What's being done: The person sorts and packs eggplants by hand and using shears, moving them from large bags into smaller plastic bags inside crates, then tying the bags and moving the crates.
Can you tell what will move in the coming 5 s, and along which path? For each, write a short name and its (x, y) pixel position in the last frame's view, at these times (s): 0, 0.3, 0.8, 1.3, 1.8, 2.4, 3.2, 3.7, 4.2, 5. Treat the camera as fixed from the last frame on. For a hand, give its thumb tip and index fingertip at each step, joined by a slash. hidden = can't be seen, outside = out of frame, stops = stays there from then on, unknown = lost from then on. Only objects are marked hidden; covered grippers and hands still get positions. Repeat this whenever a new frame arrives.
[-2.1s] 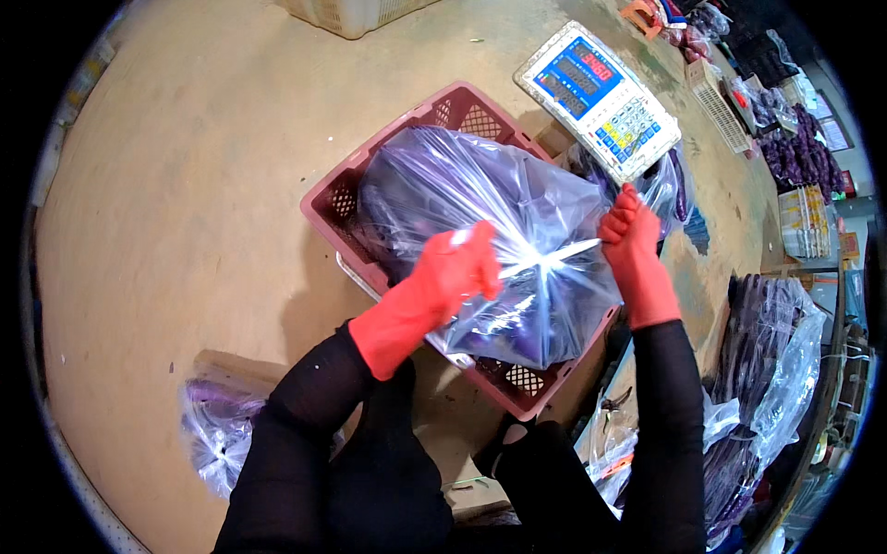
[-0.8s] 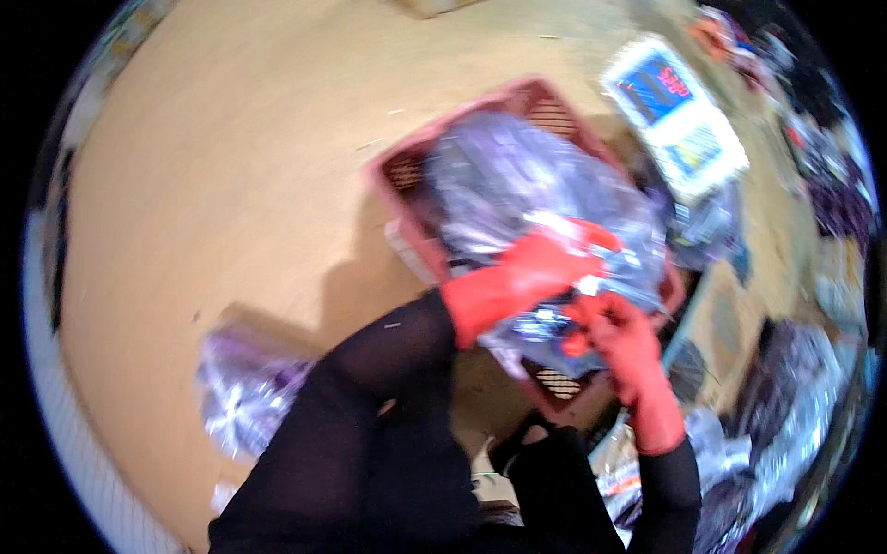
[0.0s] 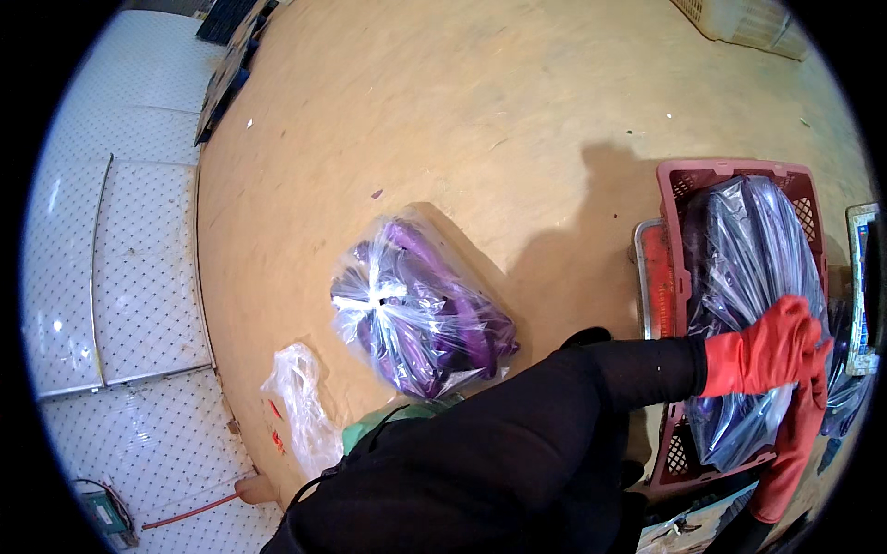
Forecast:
clear bag of bright purple eggplants: (420, 307) (420, 307) (420, 307) (420, 307) (420, 307) (420, 307) (454, 253) (425, 298) (439, 317) (407, 343)
left hand: (804, 369)/(818, 346) (792, 351)/(796, 331) (784, 391)/(804, 337) (735, 378)/(753, 352) (597, 354)/(626, 310) (406, 377)/(423, 342) (433, 159)/(430, 143) (448, 319)/(433, 286) (424, 272)/(423, 246) unknown
right hand: (804, 374)/(808, 351) (805, 355)/(803, 345) (812, 350)/(818, 370) (807, 356)/(813, 359) (759, 364)/(803, 331) (743, 489)/(778, 458) (692, 539)/(723, 518) (691, 540)/(721, 517) outside outside

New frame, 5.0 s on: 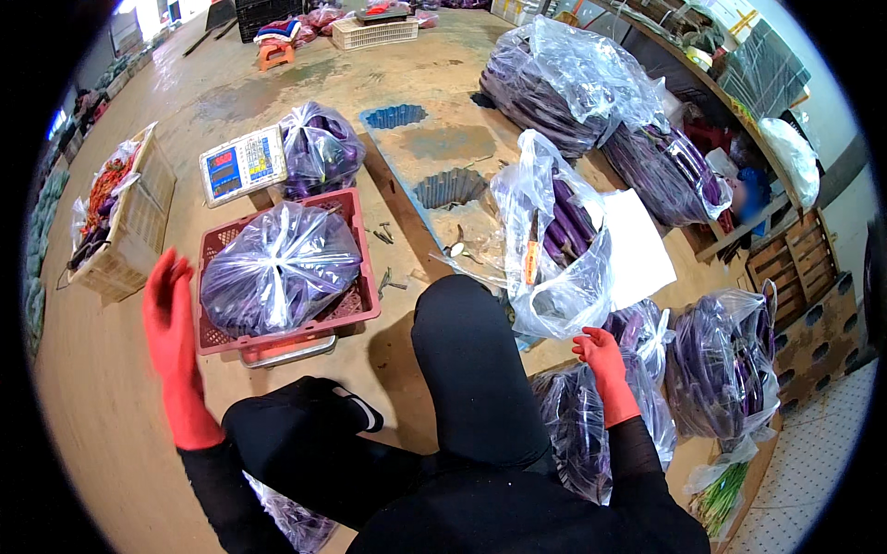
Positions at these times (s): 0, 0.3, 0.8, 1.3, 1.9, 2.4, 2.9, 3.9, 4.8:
clear bag of dark purple eggplants: (280, 267) (280, 267) (280, 267) (280, 267) (280, 267) (280, 267) (280, 276) (309, 277) (288, 263)
clear bag of bright purple eggplants: (294, 515) (294, 515) (294, 515) (294, 515) (294, 515) (294, 515) (220, 474) (271, 502) outside
left hand: (184, 284)/(173, 257) (213, 264)/(207, 254) (261, 478)/(239, 477) (314, 514)/(282, 503) (284, 500)/(255, 494) (315, 507)/(285, 513) (315, 518)/(304, 517) (346, 541)/(349, 543) outside
right hand: (581, 340)/(584, 331) (563, 360)/(565, 350) (542, 344)/(542, 336) (568, 329)/(569, 318) (639, 421)/(652, 419) (496, 237)/(496, 206) (305, 264)/(286, 233) (339, 249)/(329, 241) (299, 255)/(326, 228)

